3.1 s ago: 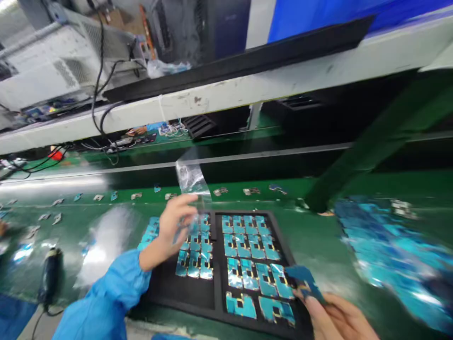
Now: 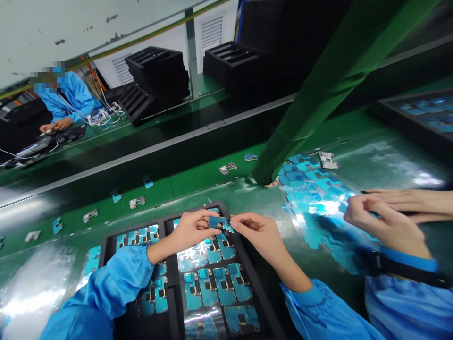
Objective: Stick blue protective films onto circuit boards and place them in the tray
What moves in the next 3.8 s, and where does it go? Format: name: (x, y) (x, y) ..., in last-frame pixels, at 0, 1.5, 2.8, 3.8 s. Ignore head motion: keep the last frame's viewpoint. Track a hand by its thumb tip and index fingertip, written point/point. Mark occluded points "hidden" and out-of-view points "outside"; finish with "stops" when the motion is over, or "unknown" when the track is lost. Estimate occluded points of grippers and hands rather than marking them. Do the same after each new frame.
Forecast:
blue protective film: (219, 223) (219, 225) (112, 322) hidden
small circuit board: (218, 226) (219, 226) (126, 304) hidden
left hand: (221, 234)/(219, 218) (222, 233)/(218, 217) (104, 330)/(101, 330) outside/(143, 324)
right hand: (231, 223)/(232, 223) (228, 225)/(226, 215) (235, 226)/(237, 219) outside

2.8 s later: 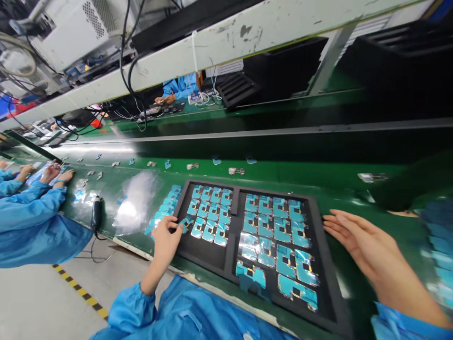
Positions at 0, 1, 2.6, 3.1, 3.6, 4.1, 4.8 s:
blue protective film: hidden hidden (350, 231) (321, 202) (318, 189) (304, 193) (308, 203)
small circuit board: (193, 166) (193, 166) (193, 166) (218, 158) (238, 151) (318, 183) (324, 185)
left hand: (181, 224)/(178, 223) (218, 243)/(218, 230) (141, 204)/(139, 209) (234, 163)/(231, 157) (231, 160)/(228, 157) (306, 199)/(300, 194) (295, 197)/(308, 200)
right hand: (332, 214)/(333, 213) (265, 287)/(264, 265) (351, 244)/(349, 246) (340, 209)/(336, 207) (334, 196)/(327, 197) (321, 198)/(317, 201) (328, 208)/(323, 208)

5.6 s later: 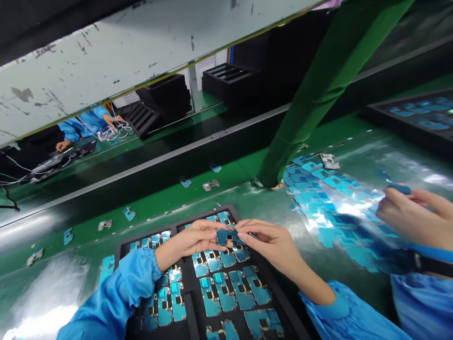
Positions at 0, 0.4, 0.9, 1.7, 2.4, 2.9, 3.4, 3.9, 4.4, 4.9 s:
blue protective film: (226, 236) (226, 235) (227, 236) (227, 237) (228, 237) (230, 237) (230, 237) (227, 234) outside outside
small circuit board: (226, 238) (225, 237) (226, 238) (226, 239) (227, 239) (228, 239) (228, 239) (227, 235) outside outside
left hand: (217, 235)/(228, 229) (218, 235)/(229, 230) (217, 236)/(227, 229) (218, 234)/(227, 229) (221, 234)/(226, 230) (221, 235)/(226, 229) (221, 234)/(226, 228) (227, 237)/(218, 229) outside outside
right hand: (240, 235)/(237, 236) (240, 234)/(237, 236) (239, 232)/(235, 236) (239, 233)/(237, 238) (241, 233)/(236, 237) (243, 234)/(239, 238) (242, 232)/(241, 237) (234, 232)/(236, 205) (240, 222)/(242, 209) (239, 230)/(240, 220)

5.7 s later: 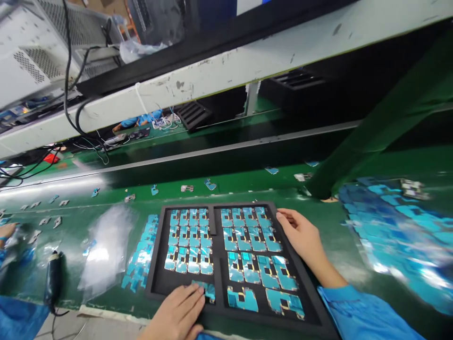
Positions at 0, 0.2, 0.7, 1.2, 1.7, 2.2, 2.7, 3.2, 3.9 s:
circuit board with blue film: (210, 184) (210, 184) (210, 184) (210, 184) (226, 179) (214, 197) (217, 187) (205, 220) (179, 291)
left hand: (202, 326)/(206, 299) (205, 322)/(210, 298) (203, 296)/(204, 293) unknown

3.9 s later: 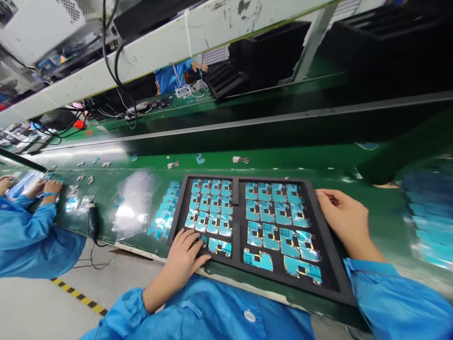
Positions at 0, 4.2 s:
left hand: (209, 257)/(207, 241) (267, 204)/(269, 208)

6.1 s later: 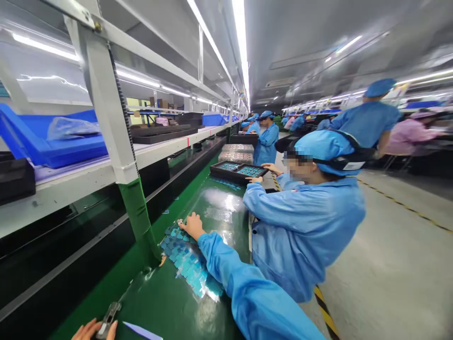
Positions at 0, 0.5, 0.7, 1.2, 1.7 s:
small circuit board: (180, 223) (183, 221) (170, 273) (156, 302) (148, 312)
right hand: (183, 221)/(185, 217) (182, 226)/(186, 222) (171, 278)/(174, 272) (154, 314)/(160, 277) outside/(143, 312)

